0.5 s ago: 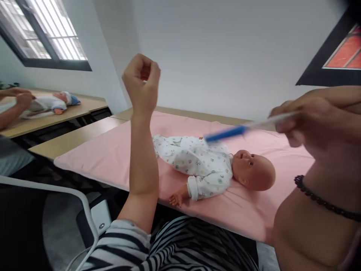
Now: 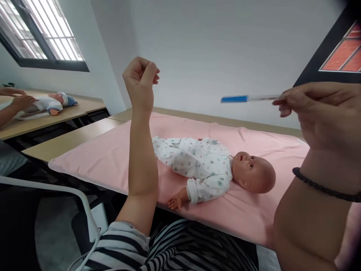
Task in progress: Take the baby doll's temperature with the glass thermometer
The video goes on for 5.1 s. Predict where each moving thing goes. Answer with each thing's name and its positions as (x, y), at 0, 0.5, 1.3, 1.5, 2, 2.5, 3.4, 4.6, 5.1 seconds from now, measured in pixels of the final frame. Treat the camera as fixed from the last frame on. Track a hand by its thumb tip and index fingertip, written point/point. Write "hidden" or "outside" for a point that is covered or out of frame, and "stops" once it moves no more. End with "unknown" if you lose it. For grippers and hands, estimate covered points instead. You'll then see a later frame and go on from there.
glass thermometer with blue tip: (254, 99) (293, 80) (246, 135) (240, 147) (236, 150) hidden hidden hidden hidden
white patterned baby onesie: (193, 160) (193, 160) (193, 160) (193, 160) (193, 160) (201, 166) (195, 161) stops
left hand: (150, 67)/(153, 73) (151, 66)/(150, 72) (220, 138)/(218, 140) (223, 157)/(221, 158) (218, 158)/(218, 157) (217, 147)/(220, 152) (209, 152)/(211, 150) (207, 153)/(208, 152) (204, 153)/(206, 153)
right hand: (292, 106)/(275, 90) (330, 105)/(292, 91) (259, 133)/(258, 135) (250, 148)/(249, 148) (241, 137)/(240, 132) (228, 157)/(238, 154) (224, 152)/(219, 147) (216, 154)/(219, 155) (214, 155)/(218, 153)

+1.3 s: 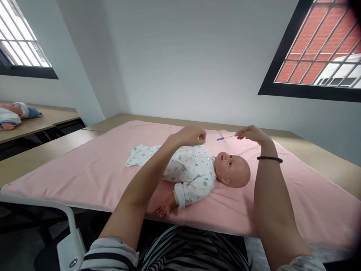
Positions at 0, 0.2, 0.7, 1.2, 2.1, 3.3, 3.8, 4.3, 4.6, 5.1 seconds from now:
glass thermometer with blue tip: (227, 138) (223, 148) (219, 152) hidden hidden hidden hidden hidden hidden hidden
left hand: (203, 142)/(202, 145) (208, 159)/(207, 160) (203, 161)/(203, 160) (202, 151)/(204, 155) (194, 156)/(197, 154) (193, 158)/(194, 157) (190, 157)/(192, 157) (190, 154)/(190, 152) (190, 154)/(192, 153) (193, 154)/(193, 153)
right hand: (236, 135)/(236, 137) (231, 149)/(230, 149) (221, 140)/(221, 136) (213, 159)/(220, 155) (208, 155)/(204, 150) (201, 158)/(204, 158) (200, 159)/(203, 157) (204, 154)/(205, 150) (204, 155)/(206, 153) (203, 151)/(207, 150)

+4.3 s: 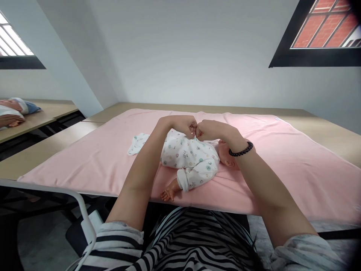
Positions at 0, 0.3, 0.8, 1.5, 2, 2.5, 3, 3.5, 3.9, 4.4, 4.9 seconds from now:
left hand: (191, 139)/(191, 137) (191, 139)/(192, 138) (194, 139)/(194, 138) (192, 139)/(194, 139) (193, 141)/(193, 138) (191, 141)/(192, 135) (193, 143)/(192, 135) (191, 141)/(192, 134) (191, 140)/(191, 136) (184, 141)/(187, 137) (180, 143)/(183, 138)
right hand: (205, 138)/(206, 134) (206, 140)/(208, 137) (205, 136)/(209, 134) (207, 138)/(208, 135) (203, 137)/(206, 141) (202, 141)/(206, 143) (199, 145)/(201, 141) (199, 144)/(203, 142) (203, 142)/(206, 141) (202, 139)/(202, 141) (193, 139)/(196, 141)

